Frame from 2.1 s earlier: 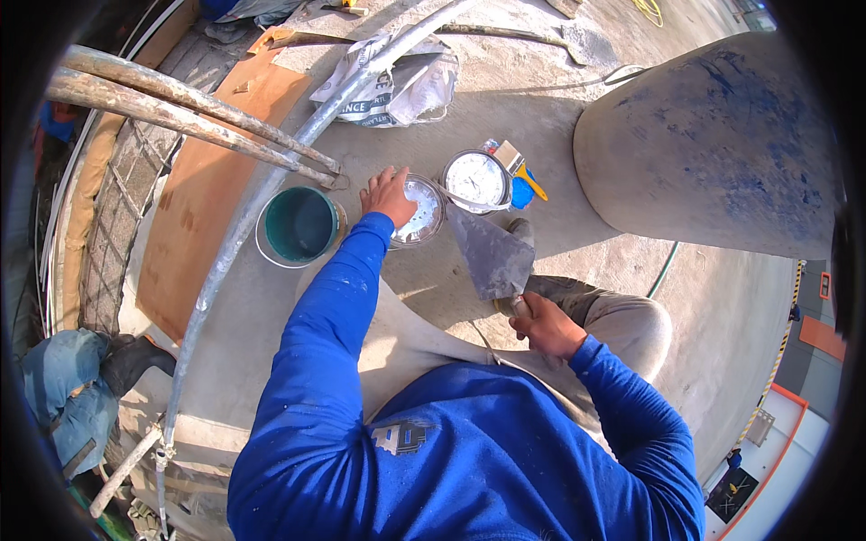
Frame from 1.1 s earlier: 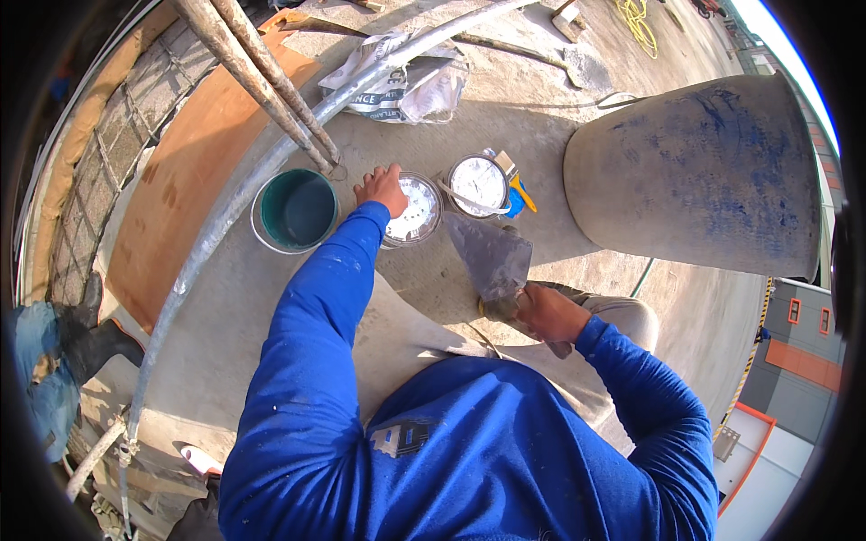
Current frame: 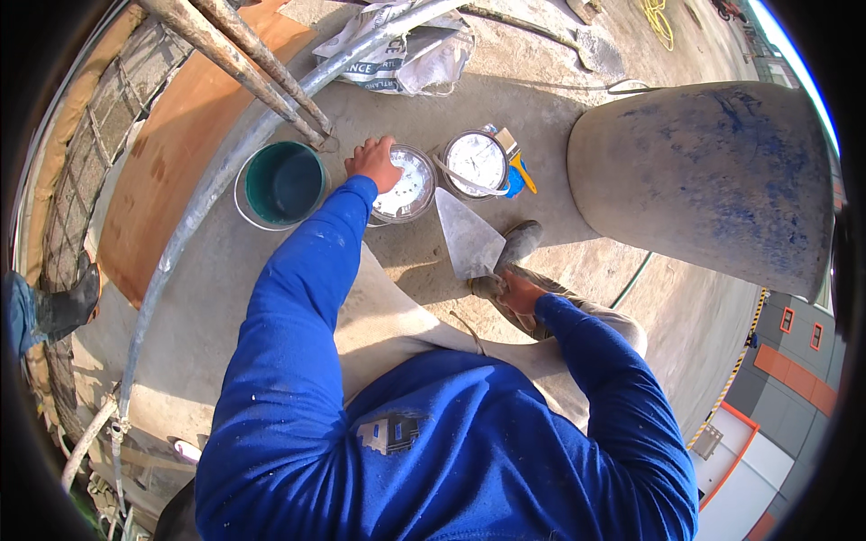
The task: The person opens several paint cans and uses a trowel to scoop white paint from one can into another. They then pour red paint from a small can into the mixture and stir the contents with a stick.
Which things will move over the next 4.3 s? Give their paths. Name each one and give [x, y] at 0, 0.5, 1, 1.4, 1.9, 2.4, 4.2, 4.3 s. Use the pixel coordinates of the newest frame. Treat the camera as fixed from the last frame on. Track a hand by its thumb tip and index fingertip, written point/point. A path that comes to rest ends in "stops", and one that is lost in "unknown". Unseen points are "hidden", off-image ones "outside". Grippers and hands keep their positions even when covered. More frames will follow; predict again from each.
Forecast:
metal pointed trowel: [472, 243] [495, 228] [464, 240] [495, 237] [497, 248] [495, 248] [459, 167] [458, 167]
metal paint can with speckled lid: [402, 185] [394, 200] [394, 202] [394, 200] [397, 198] [398, 199] [406, 225] [405, 226]
left hand: [399, 172]/[391, 144] [390, 189]/[374, 158] [391, 191]/[373, 161] [385, 176]/[372, 158] [385, 174]/[373, 158] [398, 168]/[385, 154] [410, 175]/[408, 177] [413, 177]/[410, 179]
right hand: [501, 300]/[502, 285] [538, 274]/[539, 265] [498, 290]/[498, 274] [527, 287]/[536, 275] [528, 295]/[541, 287] [532, 291]/[544, 281] [468, 239]/[478, 231] [465, 235]/[475, 228]

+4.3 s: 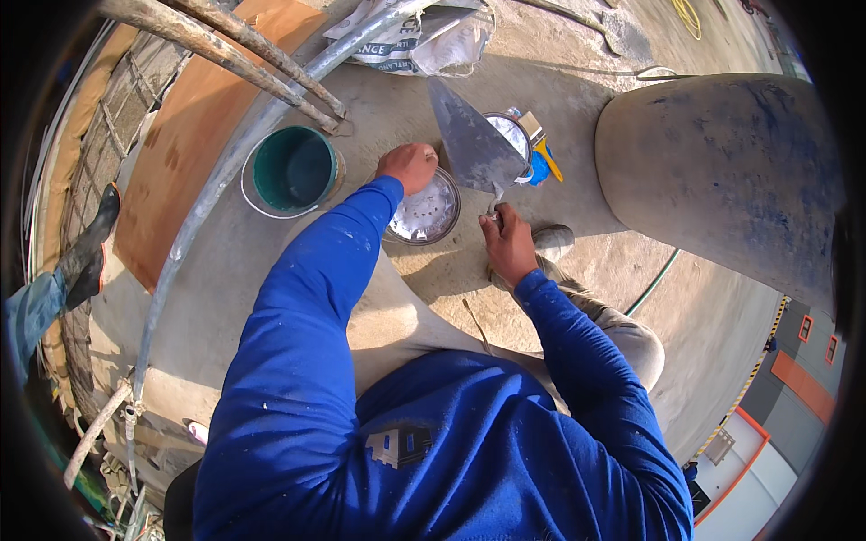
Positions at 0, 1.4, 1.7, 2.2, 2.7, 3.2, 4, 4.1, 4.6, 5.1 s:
metal pointed trowel: [478, 149] [449, 139] [449, 134] [445, 136] [445, 138] [487, 157] [470, 149] [470, 150] [472, 148] [447, 137]
left hand: [431, 158]/[429, 160] [401, 158]/[401, 161] [399, 157]/[400, 161] [399, 157]/[401, 159] [405, 158]/[404, 162] [448, 172]/[444, 172] [414, 167]/[409, 173] stops
right hand: [483, 221]/[495, 214] [461, 204]/[477, 201] [467, 187]/[479, 193] [463, 193]/[477, 198] [477, 175]/[486, 190] [498, 213]/[509, 220] [505, 204]/[513, 195] [505, 206]/[513, 197] [497, 209]/[509, 204] [484, 196]/[494, 186]

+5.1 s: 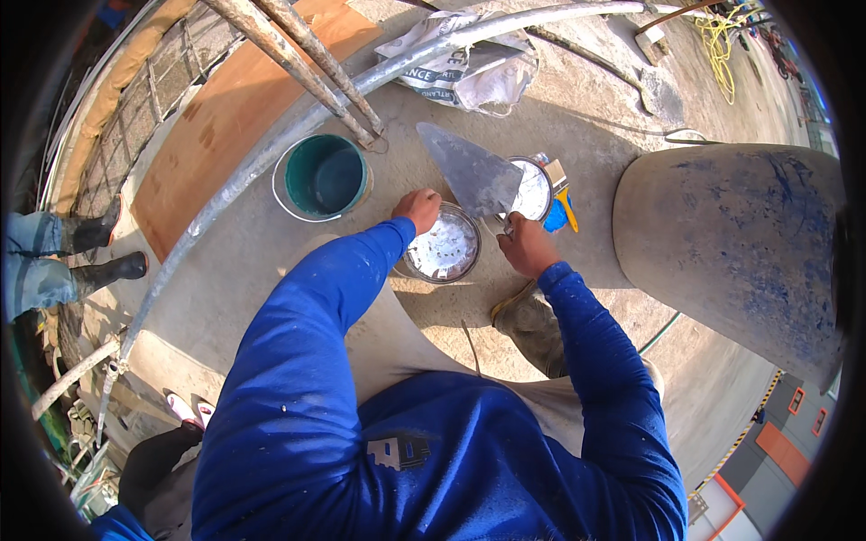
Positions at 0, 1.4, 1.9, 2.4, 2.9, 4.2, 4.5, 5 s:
metal pointed trowel: [475, 176] [435, 175] [467, 175] [486, 178] [490, 182] [491, 186] [485, 184] [480, 183]
metal paint can with speckled lid: [441, 245] [441, 245] [443, 242] [444, 236] [443, 238] [444, 237] [436, 236] [422, 236]
left hand: [434, 195]/[431, 201] [428, 215]/[399, 200] [434, 211]/[405, 193] [442, 204]/[419, 183] [441, 204]/[418, 182] [439, 197]/[417, 183] [427, 193]/[410, 180] [414, 191]/[403, 178]
right hand: [501, 238]/[512, 230] [509, 191]/[500, 180] [512, 221]/[517, 213] [520, 234]/[524, 223] [516, 238]/[523, 232] [514, 241]/[523, 241] [506, 243]/[517, 240] [503, 244]/[508, 246]

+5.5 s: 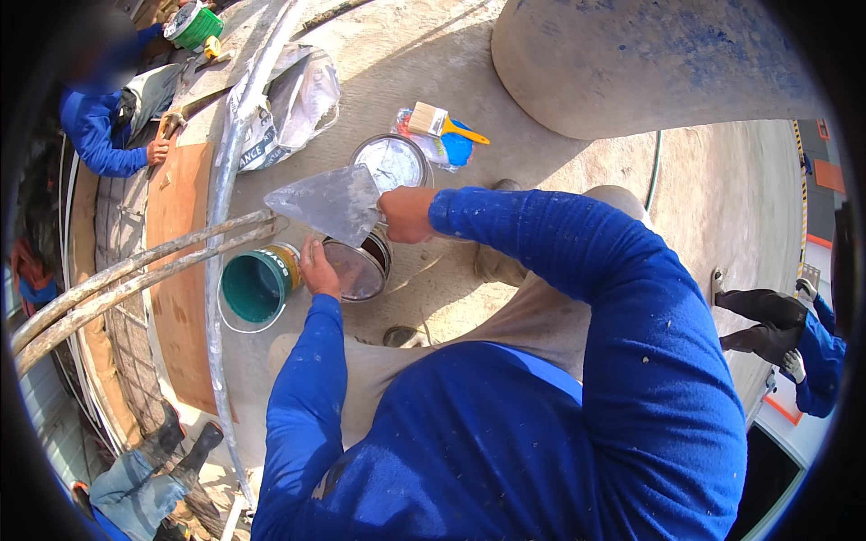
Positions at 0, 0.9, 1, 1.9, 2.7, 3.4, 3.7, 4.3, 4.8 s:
metal pointed trowel: [334, 204] [339, 170] [352, 128] [402, 96] [410, 86] [410, 84] [412, 81] [412, 87] [415, 95]
left hand: [314, 242]/[309, 235] [321, 239]/[310, 235] [321, 238]/[310, 235] [334, 227]/[316, 228] [339, 221]/[322, 223] [341, 219]/[324, 221] [341, 221]/[323, 222] [342, 224]/[326, 224] [340, 228]/[324, 228]
right hand: [400, 231]/[404, 226] [404, 202]/[405, 188] [407, 172]/[414, 158] [446, 136]/[452, 121] [457, 124]/[458, 107] [456, 125]/[454, 104] [457, 123]/[458, 105] [461, 130]/[461, 111] [464, 137]/[460, 118]

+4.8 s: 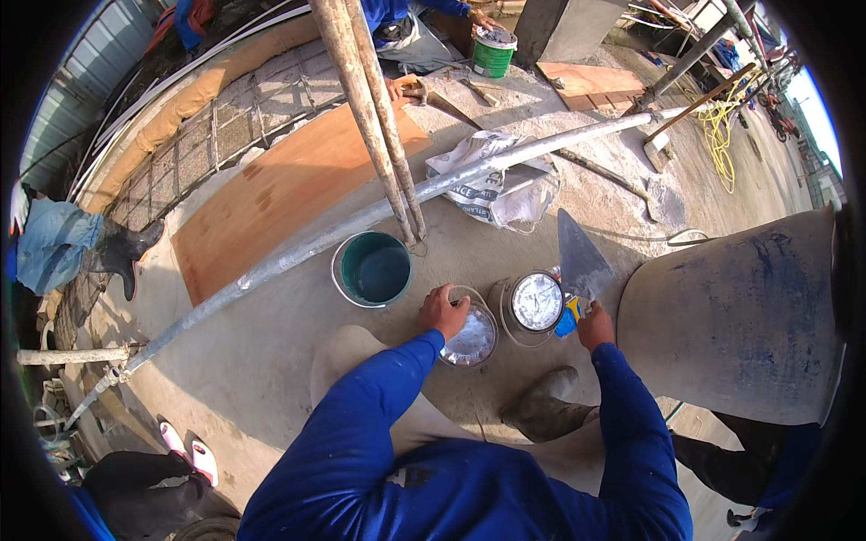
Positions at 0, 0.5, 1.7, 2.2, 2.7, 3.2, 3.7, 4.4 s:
metal pointed trowel: [583, 268] [576, 262] [577, 274] [581, 279] [577, 283] [580, 292] stops
left hand: [465, 299]/[449, 286] [480, 302]/[474, 276] [545, 297]/[541, 270] [550, 297]/[546, 270] [549, 299]/[544, 271] [549, 296]/[544, 269] [547, 296]/[543, 271] [541, 315]/[545, 280]
right hand: [587, 319]/[591, 305] [581, 320]/[585, 308] [573, 325]/[576, 322] [583, 329]/[591, 312] [579, 334]/[580, 330] [583, 345]/[587, 336] [577, 347]/[580, 345] [577, 349]/[582, 343]

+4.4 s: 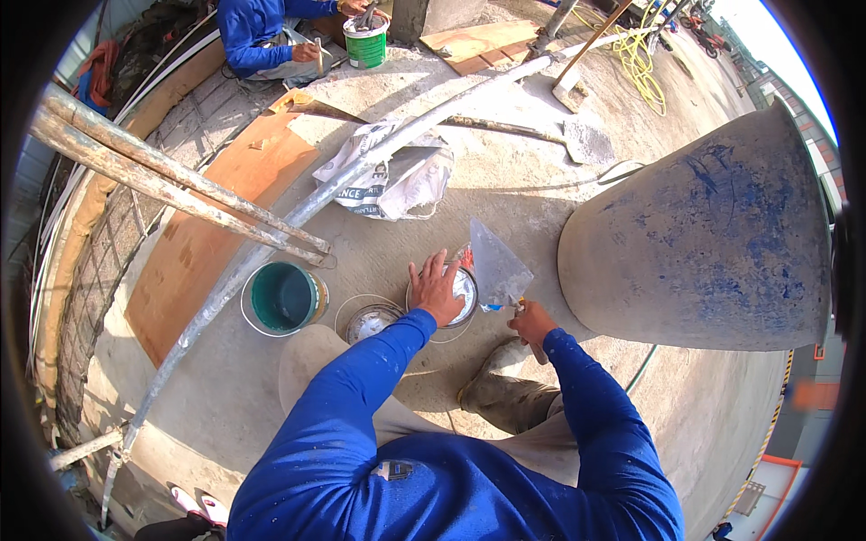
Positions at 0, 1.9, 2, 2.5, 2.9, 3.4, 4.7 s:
metal pointed trowel: [499, 269] [487, 254] [492, 257] [493, 253] [497, 254] [486, 258] [498, 261]
round white paint can lid: [456, 293] [443, 287] [447, 286] [449, 283] [454, 283] [445, 269] [385, 253]
left hand: [461, 298]/[455, 262] [449, 318]/[447, 272] [448, 316]/[446, 269] [457, 312]/[449, 265] [464, 316]/[452, 270] [461, 300]/[448, 259] [357, 242]/[370, 237]
right hand: [510, 323]/[516, 314] [497, 315]/[500, 305] [498, 313]/[500, 303] [509, 311]/[513, 301] [517, 309]/[517, 297] [517, 310]/[516, 301] [520, 312]/[525, 299]

